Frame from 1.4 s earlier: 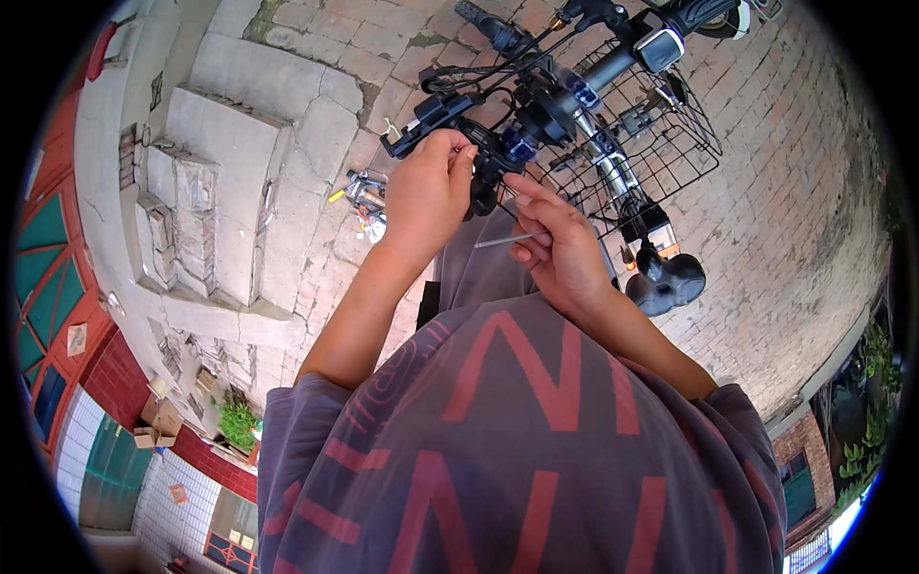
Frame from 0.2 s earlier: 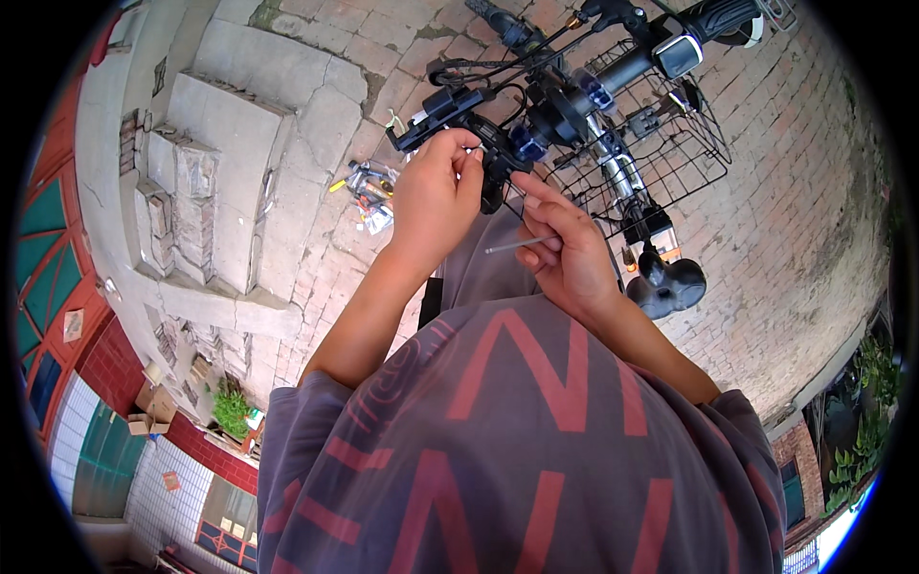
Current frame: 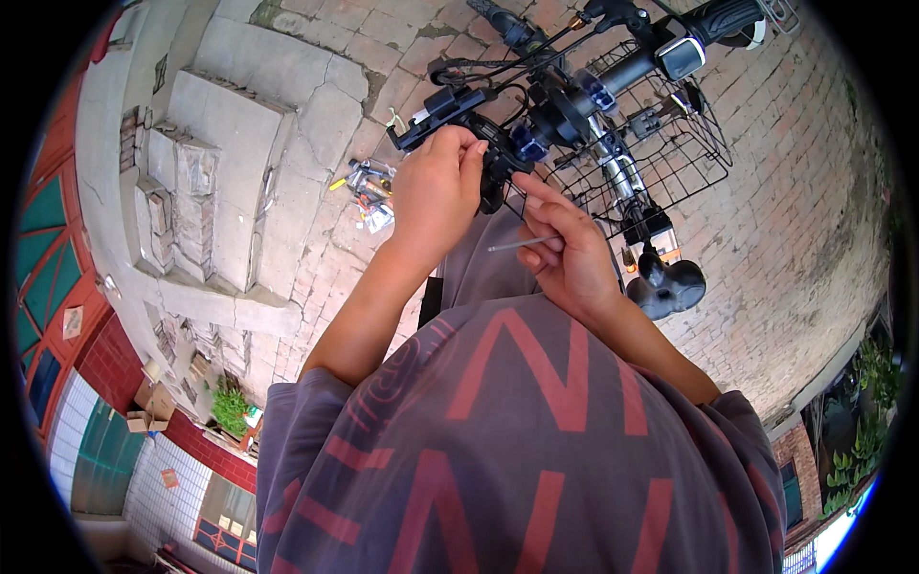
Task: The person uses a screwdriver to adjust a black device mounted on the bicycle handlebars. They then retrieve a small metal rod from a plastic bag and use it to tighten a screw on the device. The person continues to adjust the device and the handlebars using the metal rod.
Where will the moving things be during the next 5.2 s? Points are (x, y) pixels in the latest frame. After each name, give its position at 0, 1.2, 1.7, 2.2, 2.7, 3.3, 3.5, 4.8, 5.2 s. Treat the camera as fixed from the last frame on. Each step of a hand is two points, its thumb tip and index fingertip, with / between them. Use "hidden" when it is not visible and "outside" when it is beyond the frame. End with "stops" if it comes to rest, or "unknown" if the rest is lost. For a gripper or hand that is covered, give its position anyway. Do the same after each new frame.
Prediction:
black phone holder: (442, 112) (441, 113) (441, 110) (440, 121) (450, 105) (476, 124) (481, 123) (480, 107) (483, 104)
thin metal hex key: (520, 243) (516, 243) (518, 248) (520, 248) (503, 233) (493, 235) (493, 233) (505, 231) (504, 230)
left hand: (477, 144)/(469, 139) (477, 146)/(468, 139) (475, 145)/(471, 139) (472, 170)/(470, 152) (462, 156)/(478, 142) (468, 146)/(473, 139) stops

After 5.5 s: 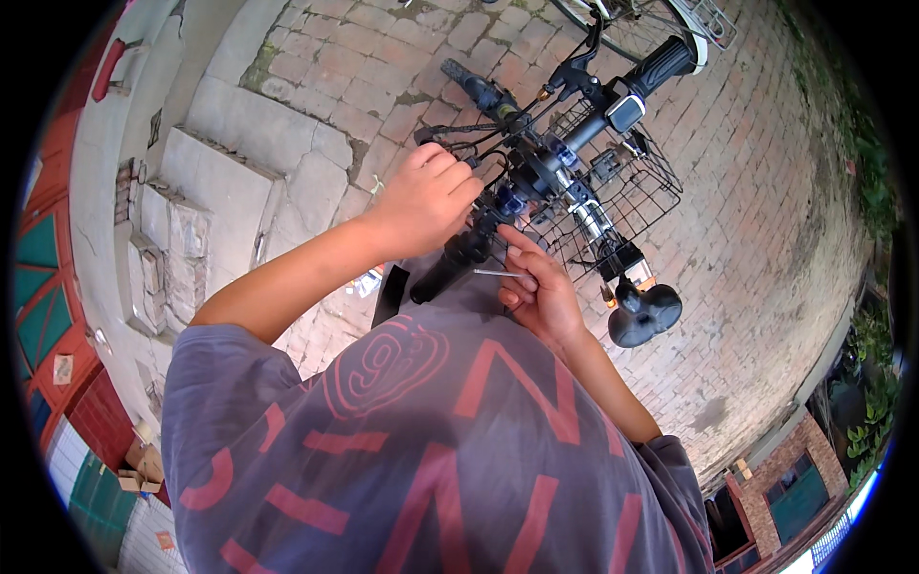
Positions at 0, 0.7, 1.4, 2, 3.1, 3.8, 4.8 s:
black phone holder: (471, 187) (439, 203) (509, 269) (518, 273) (554, 262) (560, 270) (621, 185)
thin metal hex key: (500, 274) (515, 265) (543, 279) (563, 290) hidden hidden (624, 221)
left hand: (464, 204)/(475, 177) (472, 217)/(460, 174) (523, 287)/(508, 252) (536, 291)/(517, 258) (477, 260)/(465, 241) (463, 245)/(445, 209) (471, 224)/(464, 198)
right hand: (516, 247)/(499, 226) (530, 246)/(512, 231) (552, 242)/(525, 225) (572, 236)/(545, 225) (571, 234)/(558, 227) (578, 232)/(559, 230) (618, 245)/(610, 238)

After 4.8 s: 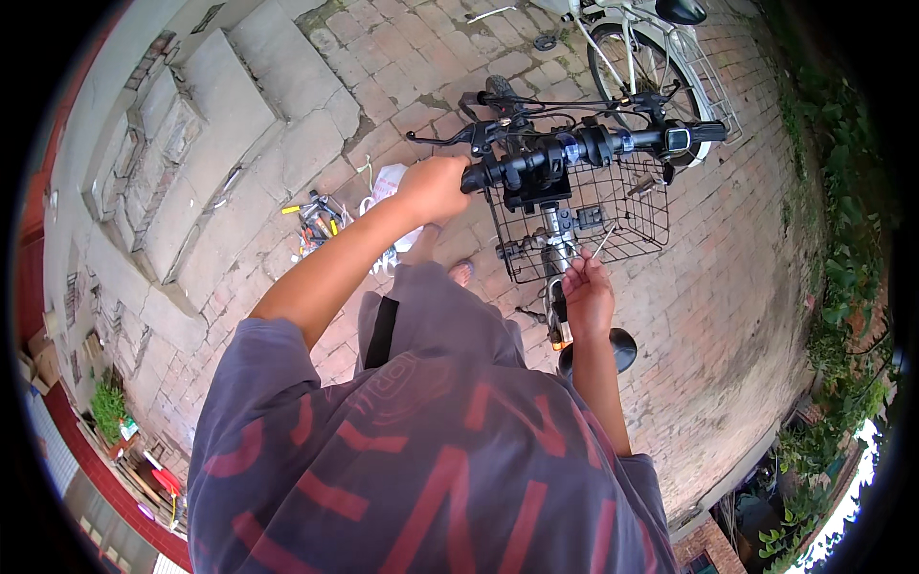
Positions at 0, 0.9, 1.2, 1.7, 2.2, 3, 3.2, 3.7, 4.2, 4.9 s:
thin metal hex key: (602, 244) hidden hidden (632, 301) hidden hidden hidden hidden hidden hidden
black wire basket: (582, 208) (582, 208) (582, 208) (582, 208) (613, 225) (638, 234) (654, 239) (682, 249) (701, 244) (692, 245)
small bicycle with black handlebars: (550, 194) (610, 201) (609, 200) (611, 199) (616, 191) (613, 189) (613, 189) (611, 188) (604, 195) (623, 190)
left hand: (465, 194)/(467, 170) (544, 196)/(549, 164) (538, 201)/(541, 170) (541, 205)/(537, 173) (532, 194)/(529, 174) (540, 189)/(537, 168) (541, 191)/(538, 168) (541, 193)/(540, 168) (546, 199)/(544, 175) (583, 208)/(583, 165)
right hand: (591, 265)/(584, 257) (599, 287)/(598, 281) (599, 288)/(595, 284) (628, 290)/(617, 286) (611, 255)/(602, 262) (638, 275)/(623, 278) (654, 283)/(649, 288) (688, 308)/(685, 312) (727, 298)/(728, 304) (701, 305)/(701, 311)

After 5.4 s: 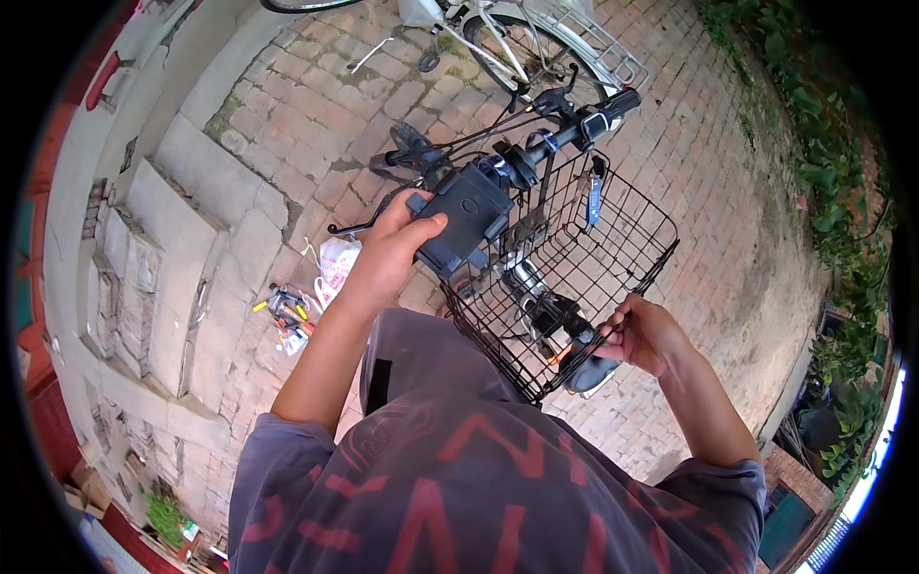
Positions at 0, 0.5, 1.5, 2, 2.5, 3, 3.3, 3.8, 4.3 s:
black phone holder: (461, 220) (452, 250) (404, 268) (421, 296) (405, 311) (405, 339) (411, 340) (409, 343) (472, 352)
black wire basket: (564, 273) (570, 275) (553, 307) (518, 361) (512, 359) (512, 389) (517, 377) (534, 408) (583, 401)
small bicycle with black handlebars: (503, 222) (503, 230) (494, 239) (508, 284) (495, 295) (482, 310) (489, 311) (483, 307) (485, 299)
left hand: (441, 213)/(441, 199) (429, 246)/(425, 233) (383, 259)/(405, 240) (398, 279)/(422, 266) (381, 309)/(405, 301) (385, 338)/(397, 322) (388, 338)/(401, 321) (386, 342)/(404, 318) (462, 395)/(467, 360)
right hand: (619, 302)/(616, 313) (633, 306)/(631, 320) (604, 348)/(598, 356) (557, 404)/(554, 410) (548, 397)/(540, 409) (565, 418)/(558, 428) (559, 413)/(553, 422) (602, 424)/(602, 431) (628, 430)/(627, 437)

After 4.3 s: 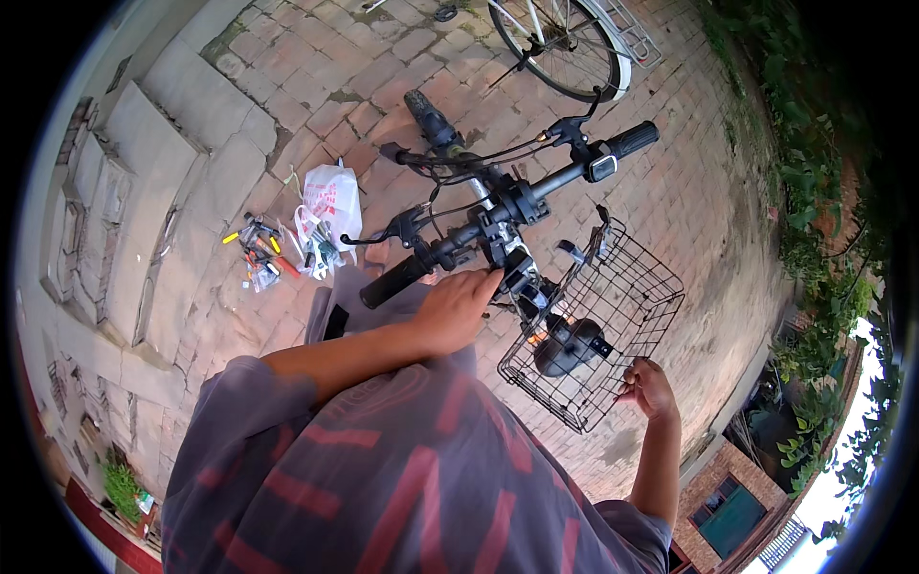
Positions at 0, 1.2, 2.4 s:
black phone holder: (505, 253) (465, 229) (465, 229)
thin metal hex key: hidden (616, 255) (440, 351)
black wire basket: (595, 327) (659, 321) (734, 254)
left hand: (483, 305)/(494, 264) (617, 258)/(606, 246) (446, 289)/(444, 292)
right hand: (634, 362)/(633, 369) (697, 337)/(696, 338) (785, 295)/(781, 299)

